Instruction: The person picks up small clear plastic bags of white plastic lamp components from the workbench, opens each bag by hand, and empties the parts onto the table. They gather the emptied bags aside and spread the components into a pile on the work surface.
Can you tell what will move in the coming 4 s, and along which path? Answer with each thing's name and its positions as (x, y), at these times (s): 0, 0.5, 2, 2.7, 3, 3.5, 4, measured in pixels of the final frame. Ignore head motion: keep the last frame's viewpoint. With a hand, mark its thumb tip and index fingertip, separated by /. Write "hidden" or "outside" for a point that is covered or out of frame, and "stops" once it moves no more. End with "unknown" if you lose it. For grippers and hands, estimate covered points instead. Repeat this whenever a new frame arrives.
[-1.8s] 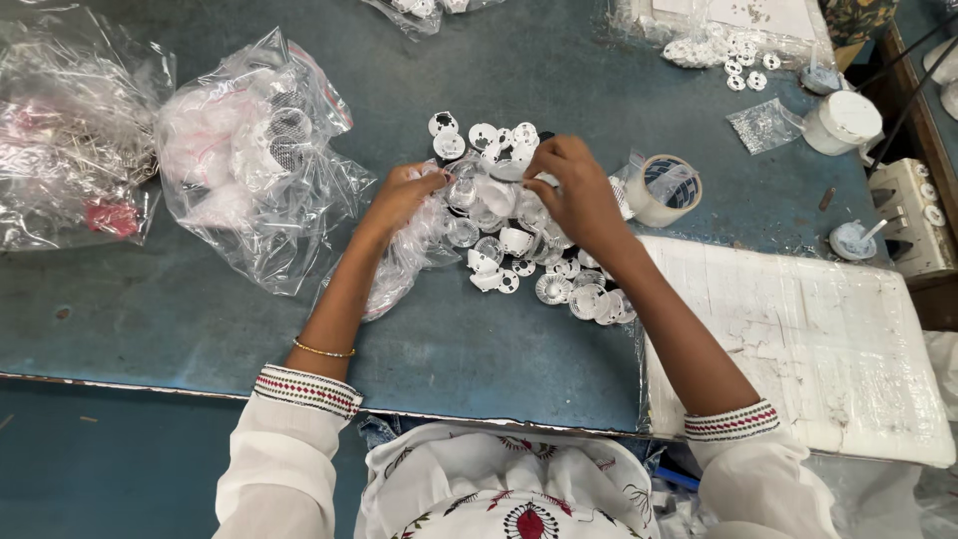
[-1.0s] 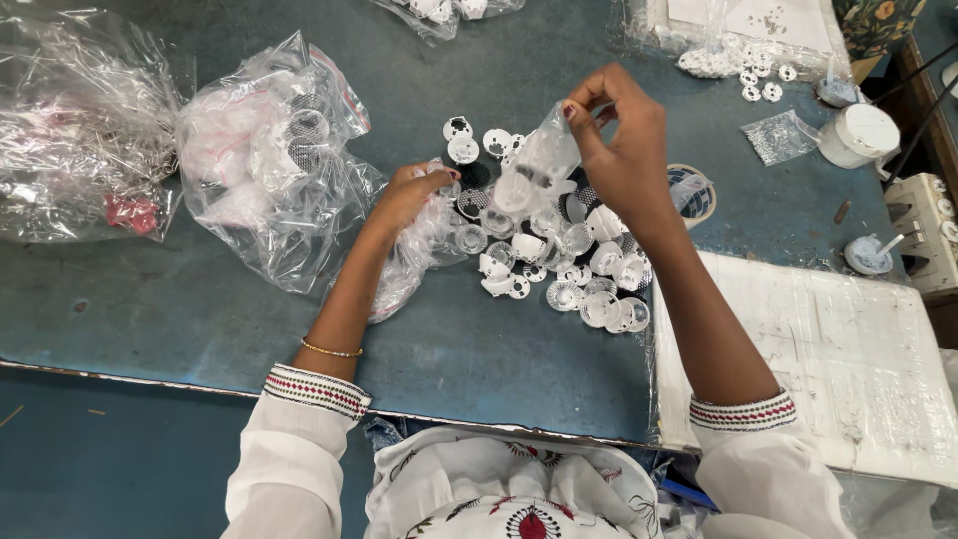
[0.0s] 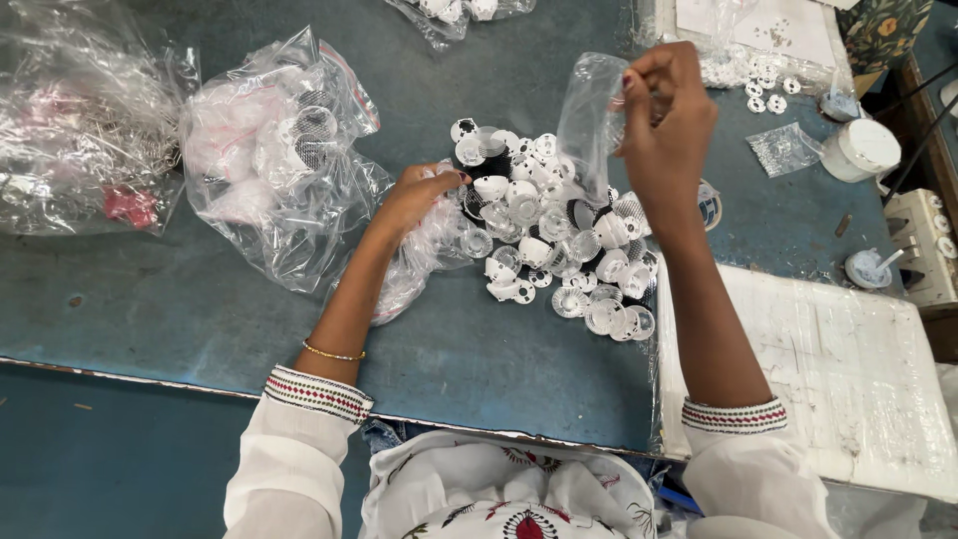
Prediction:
bunch of empty clear zip bags: (424, 252) (429, 228) (489, 215) (475, 210) (431, 226) (405, 348) (418, 394)
small clear zip bag: (593, 120) (468, 167) hidden hidden hidden hidden hidden
small clear zip bag: hidden hidden hidden (461, 61) (592, 239) (556, 373) (483, 386)
left hand: (460, 178)/(468, 182) (446, 140)/(474, 143) (479, 160)/(501, 157) (472, 140)/(500, 116) (444, 178)/(442, 150) (520, 353)/(508, 345) (490, 379)/(488, 374)
right hand: (621, 74)/(626, 72) (487, 153)/(474, 149) (345, 130)/(303, 79) (445, 33)/(451, 25) (609, 206)/(587, 199) (562, 367)/(557, 345) (562, 382)/(561, 385)

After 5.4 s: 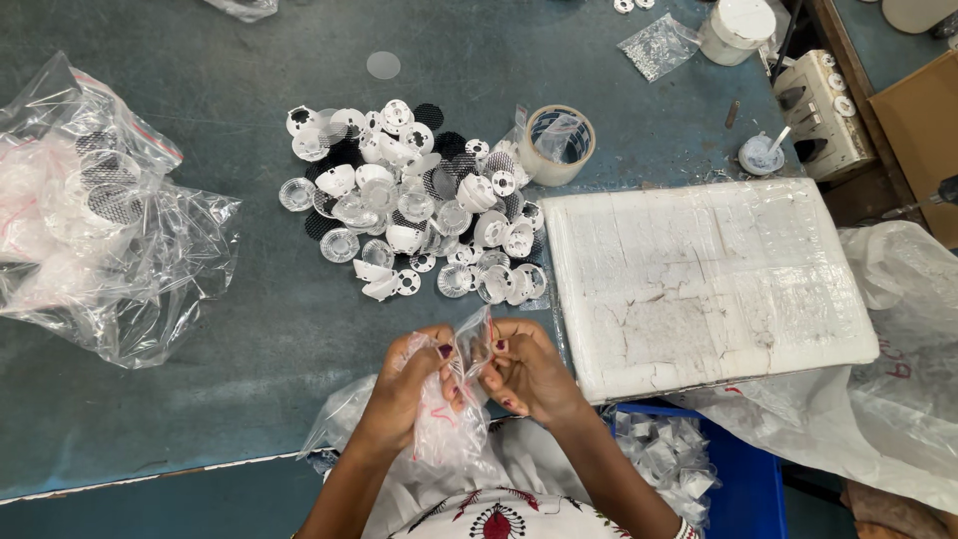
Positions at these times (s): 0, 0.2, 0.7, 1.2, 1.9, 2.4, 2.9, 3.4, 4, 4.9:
bunch of empty clear zip bags: (419, 419) (416, 414) (446, 433) (376, 376) (423, 365) (409, 365) (409, 354) (400, 343) (368, 354) (442, 324)
small clear zip bag: (470, 367) (470, 369) (512, 365) (478, 259) (449, 246) (425, 204) (454, 128) (524, 163) (559, 243) (475, 298)
left hand: (447, 353)/(447, 366) (437, 354)/(444, 361) (453, 361)/(445, 386) (366, 292)/(382, 298) (453, 294)/(458, 281) (422, 293)/(434, 275) (419, 281)/(425, 269) (405, 263)/(398, 242) (354, 268)/(382, 253) (426, 245)/(444, 241)
right hand: (499, 344)/(488, 360) (502, 349)/(502, 365) (516, 303)/(464, 317) (555, 232)/(509, 229) (467, 229)/(437, 211) (457, 163)/(458, 157) (485, 102)/(494, 105) (596, 144)/(611, 115) (590, 217)/(583, 188) (455, 341)/(465, 243)

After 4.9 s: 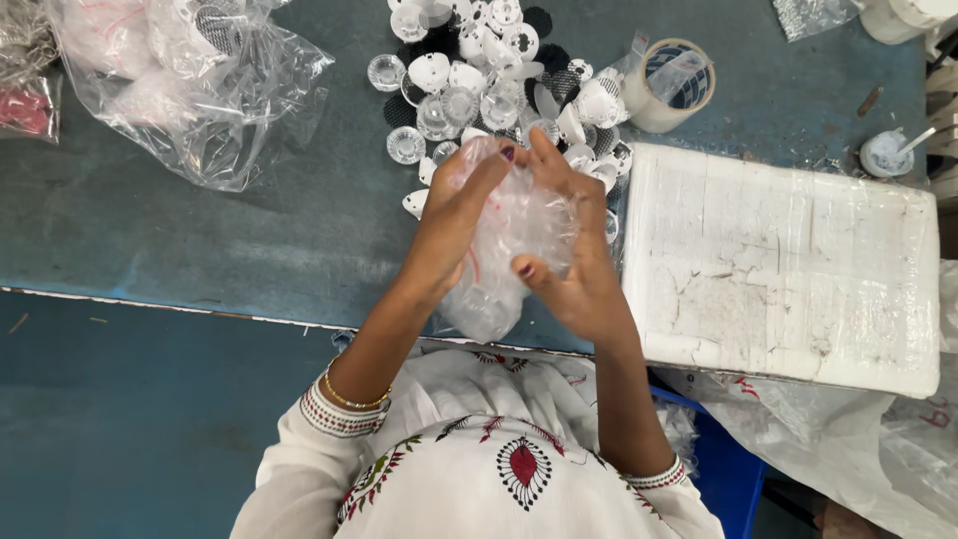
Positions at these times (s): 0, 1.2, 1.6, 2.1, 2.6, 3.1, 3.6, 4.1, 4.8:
bunch of empty clear zip bags: (501, 243) (546, 228) (517, 232) (622, 194) (488, 265) (478, 173) (514, 172) (522, 203) (537, 165)
left hand: (504, 159)/(521, 161) (507, 225)/(506, 188) (496, 229)/(499, 187) (472, 238)/(479, 189) (540, 264)/(568, 239) (535, 259)/(552, 208) (551, 254)/(557, 218) (569, 295)/(612, 262) (541, 260)/(523, 216)
right hand: (518, 259)/(552, 163) (570, 198)/(588, 170) (510, 260)/(522, 202) (599, 232)/(639, 186) (535, 324)/(527, 288) (575, 221)/(558, 205) (559, 231)/(552, 215) (538, 222)/(525, 199) (526, 233)/(522, 203)

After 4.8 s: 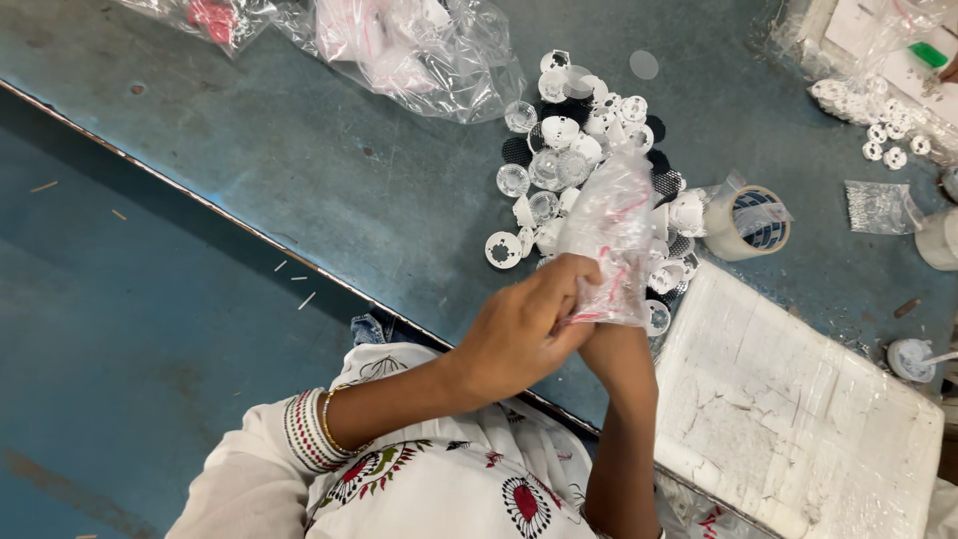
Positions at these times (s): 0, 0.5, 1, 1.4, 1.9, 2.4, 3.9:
bunch of empty clear zip bags: (611, 243) (625, 207) (674, 216) (637, 121) (487, 63) hidden hidden
large clear bag of pinkish bags and mesh discs: (412, 39) (412, 39) (405, 23) (414, 28) (433, 34) (406, 28) (406, 106)
white plastic ring holder: (503, 250) (503, 250) (503, 250) (503, 250) (503, 250) (503, 250) (487, 238)
left hand: (591, 325)/(593, 280) (585, 257)/(582, 249) (501, 57)/outside outside (478, 24)/(474, 36) (461, 109)/(455, 69) (486, 276)/(486, 234)
right hand: (570, 298)/(575, 271) (574, 322)/(638, 261) (673, 228)/(726, 216) (642, 144)/(693, 126) (472, 69)/(480, 55) (407, 138)/(414, 104) (535, 351)/(556, 324)

